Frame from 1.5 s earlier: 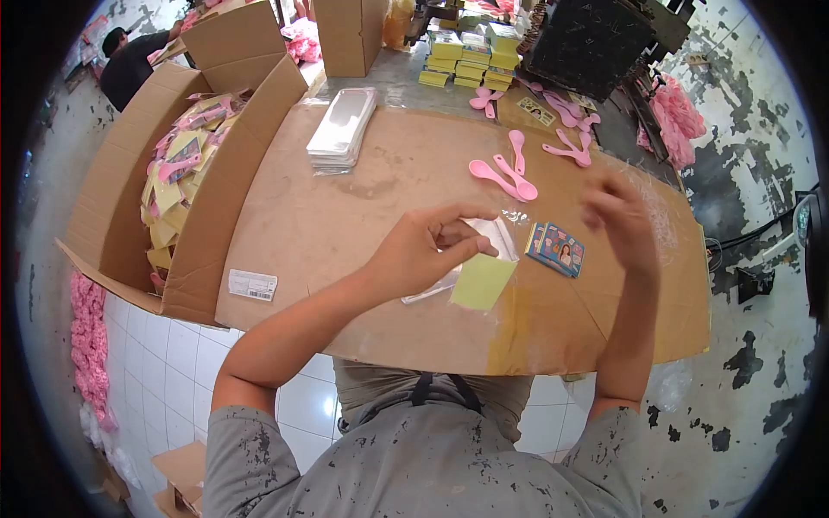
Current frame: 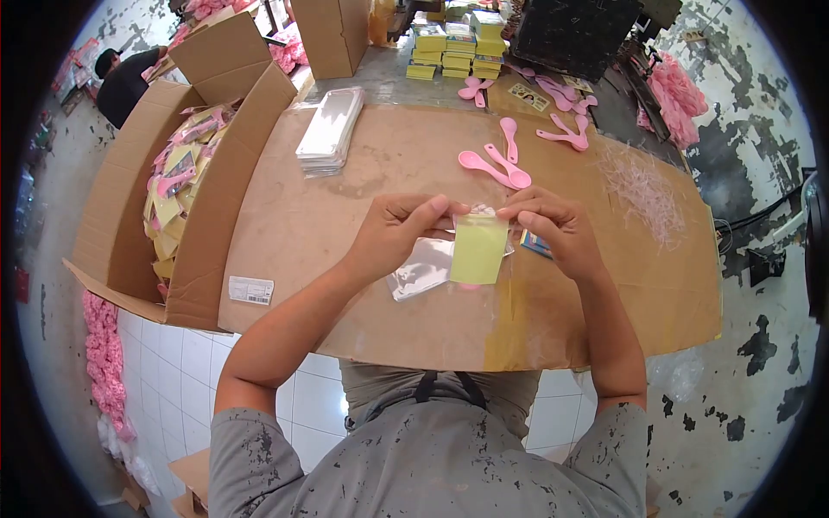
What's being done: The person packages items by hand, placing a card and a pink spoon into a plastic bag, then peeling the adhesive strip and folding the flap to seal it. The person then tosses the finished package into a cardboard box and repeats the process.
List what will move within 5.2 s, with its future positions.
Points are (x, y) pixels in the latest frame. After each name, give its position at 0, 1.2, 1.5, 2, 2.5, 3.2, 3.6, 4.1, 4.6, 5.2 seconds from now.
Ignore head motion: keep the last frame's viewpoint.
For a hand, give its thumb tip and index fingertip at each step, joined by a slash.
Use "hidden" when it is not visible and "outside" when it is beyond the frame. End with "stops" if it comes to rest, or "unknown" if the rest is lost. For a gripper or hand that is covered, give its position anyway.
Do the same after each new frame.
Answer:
clear bag packed with a card and pink spoon: (478, 250) (215, 102) (180, 175) stops
clear plastic bag: hidden (444, 252) (453, 251) (450, 246) (447, 226) (453, 245) (447, 253) (448, 251) (449, 256) (481, 228)
blue picture card with yellow back: (536, 243) (536, 243) (558, 237) (506, 254) (508, 228) (474, 225) (432, 259) (431, 253) (426, 266) (434, 260)
pink plastic spoon: (506, 164) (506, 164) (506, 164) (506, 164) (506, 164) (506, 164) (504, 165) (494, 190) (439, 269) (473, 240)
left hand: (448, 207)/(463, 209) (266, 127)/(283, 99) (455, 233)/(451, 213) (445, 219)/(443, 214) (457, 215)/(457, 197) (468, 236)/(473, 202) (464, 231)/(473, 210) (463, 227)/(472, 206) (463, 222)/(473, 210) (464, 269)/(480, 207)
right hand: (518, 221)/(504, 214) (571, 218)/(571, 193) (571, 232)/(575, 220) (508, 255)/(504, 243) (518, 224)/(514, 203) (517, 218)/(513, 199) (513, 166)/(514, 160) (495, 192)/(490, 148) (503, 201)/(488, 174) (503, 194)/(500, 184)

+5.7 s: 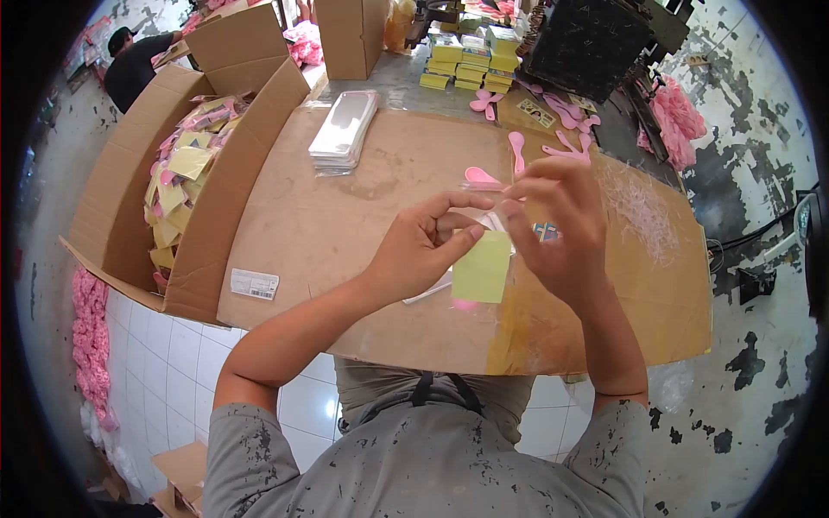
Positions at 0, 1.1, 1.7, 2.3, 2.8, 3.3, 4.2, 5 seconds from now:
clear plastic bag: (482, 254) (476, 251) (484, 253) (484, 262) (485, 242) (203, 91) (198, 143) (198, 143)
blue picture card with yellow back: (481, 267) (477, 259) (483, 257) (484, 263) (485, 242) (198, 97) (198, 143) (198, 143)
pink plastic spoon: (466, 291) hidden hidden hidden hidden (224, 61) hidden hidden
blue picture card with yellow back: (547, 234) (547, 234) (547, 234) (547, 234) (547, 234) (547, 234) (510, 258) (521, 224)
left hand: (480, 232)/(488, 206) (475, 226)/(480, 205) (476, 228)/(483, 217) (466, 233)/(480, 225) (474, 217)/(482, 201) (291, 117)/(307, 90) (455, 223)/(451, 218) (479, 244)/(480, 205)
right hand: (515, 205)/(520, 191) (637, 216)/(638, 200) (515, 233)/(507, 221) (522, 236)/(513, 229) (512, 245)/(504, 218) (576, 232)/(575, 210) (507, 261)/(502, 249) (521, 224)/(516, 208)

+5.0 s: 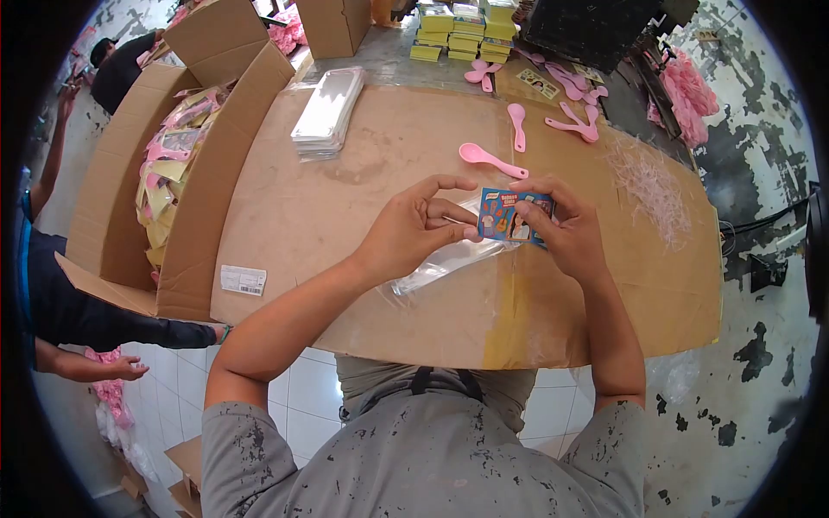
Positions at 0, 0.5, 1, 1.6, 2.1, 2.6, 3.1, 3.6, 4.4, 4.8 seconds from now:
clear plastic bag: (443, 246) (444, 253) (445, 256) (444, 230) (439, 231) (444, 243) (441, 276) (483, 229) (462, 281) (466, 287)
blue picture card with yellow back: (513, 216) (502, 244) (466, 240) (439, 235) (436, 234) (439, 247) (420, 291) (480, 244) (451, 306) (459, 314)
pink plastic spoon: (490, 159) (490, 159) (490, 159) (487, 160) (503, 200) (507, 210) (449, 264) (478, 235) hidden hidden
left hand: (471, 232)/(472, 187) (475, 243)/(478, 182) (470, 234)/(472, 182) (455, 212)/(460, 181) (457, 218)/(464, 191) (464, 229)/(475, 210) (458, 247)/(488, 230) (473, 258)/(493, 202) (467, 252)/(486, 202) (465, 260)/(488, 208)
right hand: (519, 210)/(513, 191) (510, 238)/(498, 217) (497, 238)/(492, 221) (504, 162)/(504, 149) (525, 197)/(512, 189) (529, 204)/(515, 199) (523, 214)/(475, 187) (513, 212)/(516, 198) (554, 167)/(558, 153) (501, 227)/(501, 211)

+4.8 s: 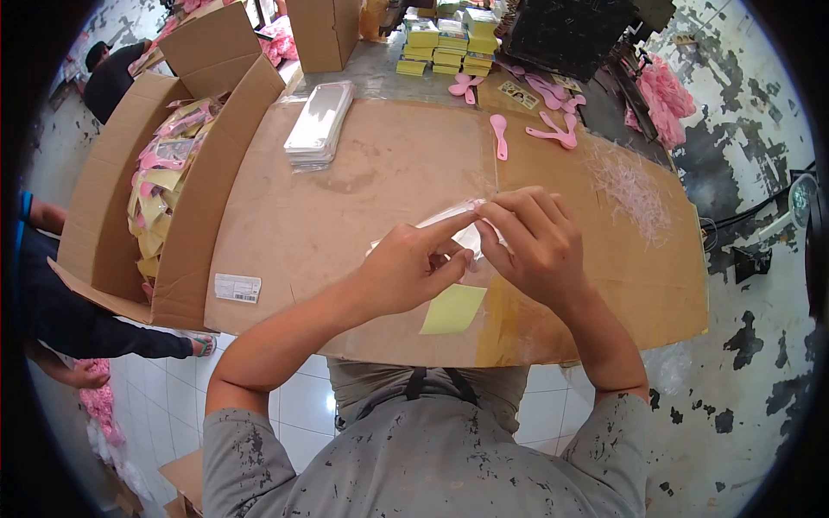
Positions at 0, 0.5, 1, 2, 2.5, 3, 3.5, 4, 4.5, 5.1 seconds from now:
clear plastic bag: (459, 285) (450, 257) (461, 243) (469, 247) (470, 251) (466, 221) hidden hidden hidden hidden
blue picture card with yellow back: (453, 310) (448, 280) (457, 266) (469, 257) (470, 260) (466, 230) hidden hidden hidden hidden
pink plastic spoon: hidden (445, 246) (449, 232) (460, 225) (459, 220) (449, 195) hidden hidden hidden hidden
clear plastic bag: hidden hidden hidden hidden hidden hidden (440, 247) (445, 245) (419, 202) (431, 243)
blue picture card with yellow back: (538, 235) (538, 235) (538, 235) (538, 235) (538, 235) (538, 235) (538, 235) (551, 217) (495, 238) (477, 231)
left hand: (456, 259)/(477, 210) (448, 232)/(461, 193) (451, 210)/(456, 179) (446, 215)/(459, 210) (455, 223)/(463, 212) (453, 217)/(456, 194) (360, 137)/(366, 125) (447, 218)/(441, 202) (432, 190)/(428, 174) (456, 235)/(460, 198)
right hand: (489, 226)/(489, 210) (605, 174)/(601, 167) (542, 210)/(537, 188) (503, 221)/(493, 213) (496, 218)/(487, 203) (493, 221)/(483, 202) (556, 229)/(556, 210) (554, 216)/(556, 206) (497, 238)/(492, 224) (500, 213)/(490, 202)

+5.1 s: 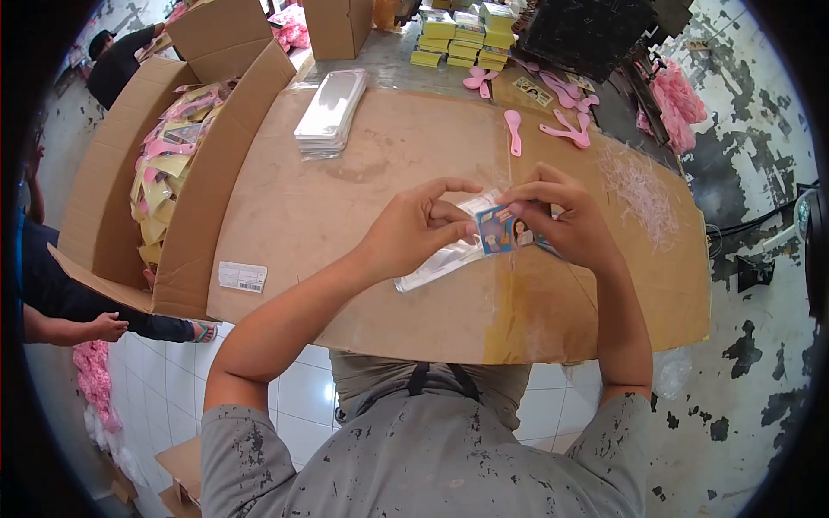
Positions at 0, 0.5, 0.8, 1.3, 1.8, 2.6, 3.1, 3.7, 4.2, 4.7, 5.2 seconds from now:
clear plastic bag: (447, 237) (454, 236) (451, 235) (462, 237) (452, 232) (449, 248) (466, 265) (487, 247) (468, 263) (465, 249) (477, 247)
blue picture card with yellow back: (508, 229) (517, 206) (531, 188) (500, 210) (455, 228) (450, 248) (458, 283) (489, 271) (466, 282) (464, 255) (491, 260)
pink plastic spoon: (514, 129) (514, 129) (514, 129) (514, 129) (515, 129) (504, 214) (448, 276) (447, 289) (446, 300) hidden hidden
left hand: (471, 230)/(476, 193) (469, 230)/(474, 189) (468, 219)/(469, 182) (475, 231)/(479, 194) (462, 209)/(465, 189) (469, 225)/(476, 212) (478, 247)/(497, 230) (479, 231)/(493, 200) (471, 241)/(479, 197) (466, 210)/(473, 184) (467, 210)/(478, 198)
right hand: (517, 210)/(507, 198) (515, 199)/(508, 193) (523, 189)/(519, 180) (503, 199)/(502, 181) (516, 147)/(518, 135) (524, 201)/(511, 196) (515, 233)/(480, 202) (517, 201)/(518, 195) (494, 204)/(498, 189) (665, 213)/(667, 193) (500, 234)/(493, 210)

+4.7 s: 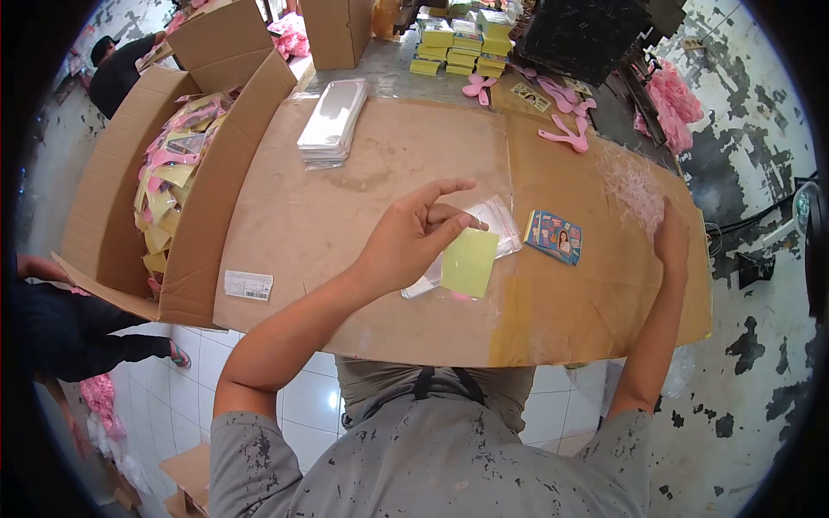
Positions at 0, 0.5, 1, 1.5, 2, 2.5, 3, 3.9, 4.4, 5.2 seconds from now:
clear plastic bag: (469, 255) (477, 251) (488, 255) (487, 253) (484, 235) hidden hidden hidden hidden hidden
blue picture card with yellow back: (469, 262) (476, 256) (488, 256) (487, 253) (484, 234) hidden hidden hidden hidden hidden
bunch of pink spoons: (563, 96) (563, 96) (563, 96) (563, 96) (563, 96) (563, 96) (554, 93) (516, 172) stops
small bunch of pink spoons: (569, 135) (569, 135) (569, 135) (569, 135) (569, 135) (569, 135) (569, 135) (569, 135) (569, 135) (562, 211)
small cluster of pink spoons: (478, 87) (478, 87) (478, 87) (478, 87) (478, 87) (478, 87) (478, 87) (478, 87) (476, 84) (496, 160)
left hand: (468, 218)/(475, 192) (469, 217)/(480, 205) (470, 228)/(484, 215) (468, 230)/(479, 219) (465, 235)/(467, 210) (297, 245)/(297, 218) (340, 281)/(340, 255) (340, 281)/(337, 259) (340, 280)/(336, 258) (376, 269)/(366, 236)
right hand: (663, 213)/(665, 194) (502, 240)/(494, 217) (517, 230)/(508, 221) (517, 230)/(509, 215) (514, 240)/(505, 201) (579, 174)/(579, 154) (549, 91)/(559, 79) (516, 75)/(515, 65) (482, 88)/(481, 80) (562, 195)/(556, 185)

